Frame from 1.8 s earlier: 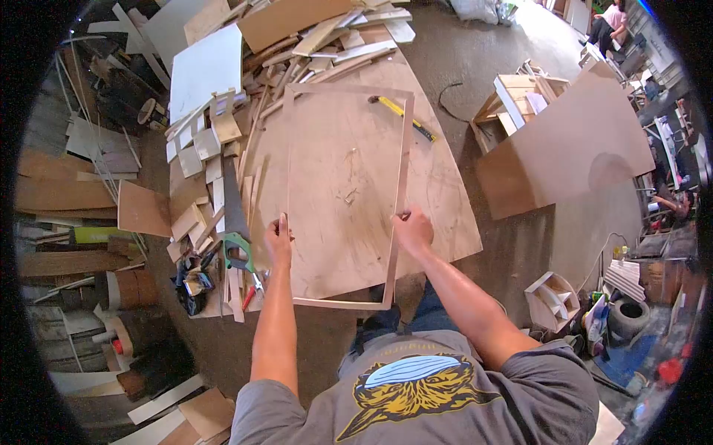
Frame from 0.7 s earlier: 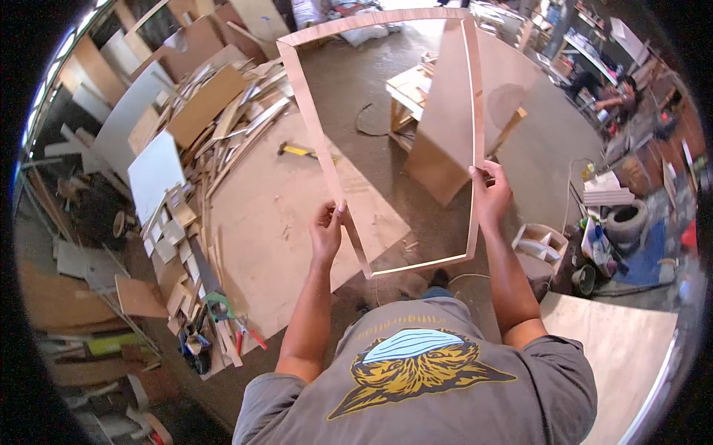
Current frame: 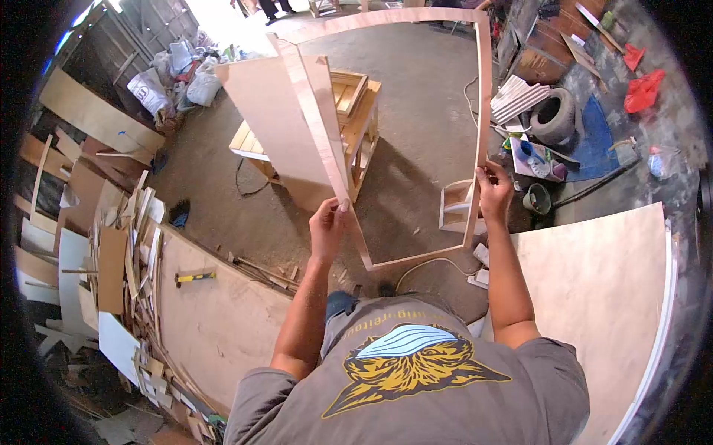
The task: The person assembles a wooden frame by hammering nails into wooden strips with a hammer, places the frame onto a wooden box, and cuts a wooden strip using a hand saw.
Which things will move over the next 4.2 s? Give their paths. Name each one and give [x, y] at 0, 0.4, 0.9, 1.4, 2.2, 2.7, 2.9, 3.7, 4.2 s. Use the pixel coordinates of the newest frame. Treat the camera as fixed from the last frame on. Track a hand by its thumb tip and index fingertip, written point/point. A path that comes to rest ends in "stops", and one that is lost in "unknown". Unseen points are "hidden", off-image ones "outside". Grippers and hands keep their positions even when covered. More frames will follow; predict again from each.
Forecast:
rectangular wooden frame: [401, 139] [427, 100] [412, 52] [380, 36] [320, 59] [312, 76] [311, 83] stops
left hand: [344, 205]/[345, 200] [378, 145]/[378, 148] [378, 88]/[378, 89] [365, 68]/[364, 71] [314, 80]/[313, 90] [305, 94]/[305, 103] [302, 103]/[300, 111] stops
right hand: [477, 168]/[482, 160] [485, 134]/[492, 128] [465, 75]/[471, 65] [422, 35]/[420, 26] [344, 42]/[339, 39] [330, 62]/[329, 60] [327, 66]/[327, 64] stops

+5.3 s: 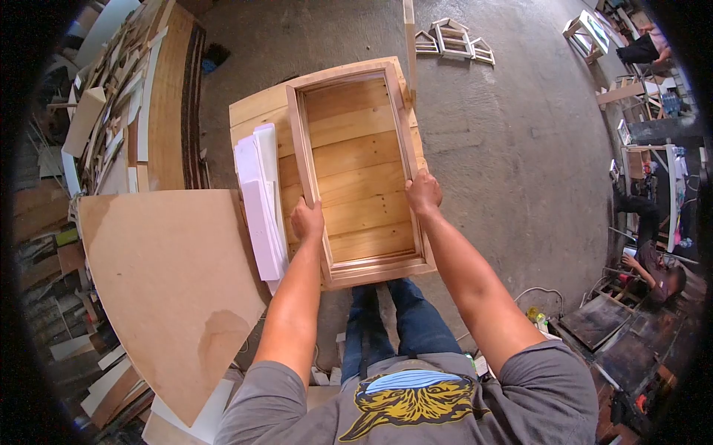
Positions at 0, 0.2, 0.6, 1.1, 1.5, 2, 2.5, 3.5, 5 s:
rectangular wooden frame: [356, 170] [356, 171] [357, 175] [351, 193] [351, 193] [351, 193] [351, 193] hidden hidden
left hand: [319, 199]/[308, 202] [319, 198]/[308, 203] [318, 200]/[295, 196] [288, 256]/[284, 239] outside outside/[144, 441] [112, 387]/[112, 378] [102, 336]/[106, 331] [116, 275]/[113, 267]
right hand: [411, 180]/[419, 178] [409, 178]/[419, 181] [404, 175]/[422, 165] [316, 240]/[330, 208] outside outside [111, 382]/[104, 375] [102, 336]/[99, 328] [117, 274]/[115, 266]

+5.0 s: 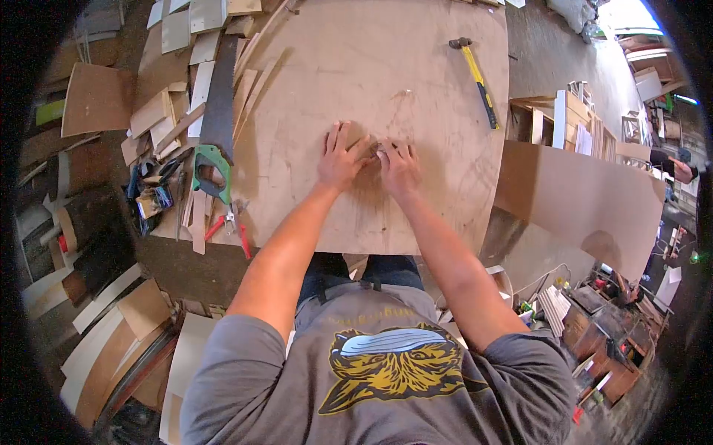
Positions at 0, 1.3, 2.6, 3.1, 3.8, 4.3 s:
bunch of small nails: [375, 148] [373, 153] [376, 149] [384, 151] [371, 151] [313, 171]
left hand: [367, 159]/[368, 138] [365, 166]/[369, 150] [364, 161]/[365, 148] [370, 155]/[371, 150] [354, 147]/[349, 145] [301, 168]/[302, 175]
right hand: [378, 158]/[385, 139] [376, 156]/[376, 143] [388, 142]/[391, 141] [398, 149]/[402, 148] [386, 153]/[390, 154] [322, 163]/[330, 165]

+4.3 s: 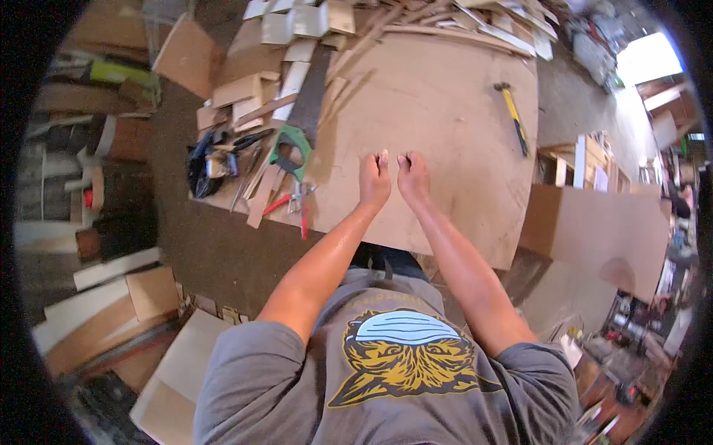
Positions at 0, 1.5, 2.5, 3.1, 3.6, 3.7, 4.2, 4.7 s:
bunch of small nails: [392, 160] [190, 159] [436, 162] [434, 155] [344, 122] [297, 123] [193, 163] hidden
left hand: [386, 153]/[382, 162] [187, 158]/[190, 161] [429, 162]/[430, 158] [428, 153]/[423, 152] [337, 119]/[345, 130] [290, 121]/[302, 128] [187, 162]/[196, 168] [194, 147]/[203, 151]
right hand: [399, 156]/[404, 160] [191, 157]/[195, 155] [443, 170]/[442, 162] [440, 156]/[442, 157] [344, 120]/[343, 123] [298, 122]/[299, 125] [194, 160]/[197, 160] [201, 149]/[205, 148]

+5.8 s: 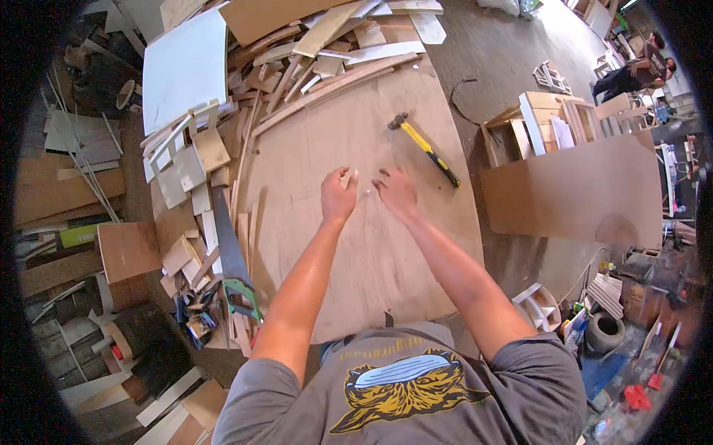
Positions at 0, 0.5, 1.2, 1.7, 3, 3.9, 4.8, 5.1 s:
long wooden strip: [332, 91] [328, 88] [341, 116] [357, 159] [345, 220] [338, 235] [340, 247] [340, 247]
long wooden strip: [334, 86] [330, 82] [344, 111] [364, 141] [374, 220] [375, 225] [390, 273] [407, 291]
short wooden strip: hidden hidden [369, 98] [380, 104] [355, 197] stops
short wooden strip: hidden hidden [360, 108] [375, 141] [388, 208] [397, 213] stops
left hand: [356, 174]/[346, 169] [326, 111]/[313, 93] [342, 129]/[331, 118] [368, 191]/[349, 180] [350, 247]/[340, 242] [343, 280]/[337, 276] [367, 328]/[365, 320] [372, 339]/[368, 335]
right hand: [376, 181]/[385, 172] [414, 144]/[420, 134] [414, 133]/[419, 122] [355, 158]/[374, 154] [396, 224]/[403, 215] [368, 264]/[369, 250] [368, 305]/[376, 292] [398, 308]/[417, 291]

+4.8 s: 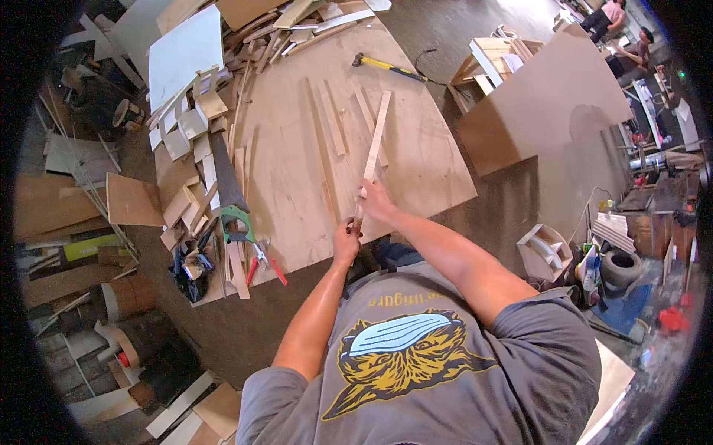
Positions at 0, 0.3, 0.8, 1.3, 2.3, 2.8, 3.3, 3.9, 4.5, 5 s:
long wooden strip: [322, 150] [322, 150] [322, 151] [312, 139] [310, 124] stops
long wooden strip: [371, 165] [391, 180] [404, 191] [400, 195] [399, 177] [389, 184] [386, 187] [384, 193] stops
short wooden strip: [369, 126] [369, 126] [369, 126] [369, 126] [369, 126] [369, 126] [369, 126] [368, 125] [348, 127] [348, 127]
left hand: [358, 221]/[356, 219] [366, 237]/[363, 239] [354, 225]/[345, 230] [333, 207]/[322, 209] [371, 216]/[366, 206] [364, 205]/[358, 192] [382, 196]/[373, 183] [389, 185]/[374, 171] [244, 236]/[243, 242] [237, 229]/[247, 230]
right hand: [356, 198]/[361, 184] [385, 197]/[401, 180] [409, 184]/[412, 177] [410, 180]/[412, 179] [428, 170]/[425, 153] [435, 165]/[435, 150] [429, 158]/[431, 144] [380, 156]/[370, 142] [273, 225]/[263, 212] [252, 234]/[243, 222]

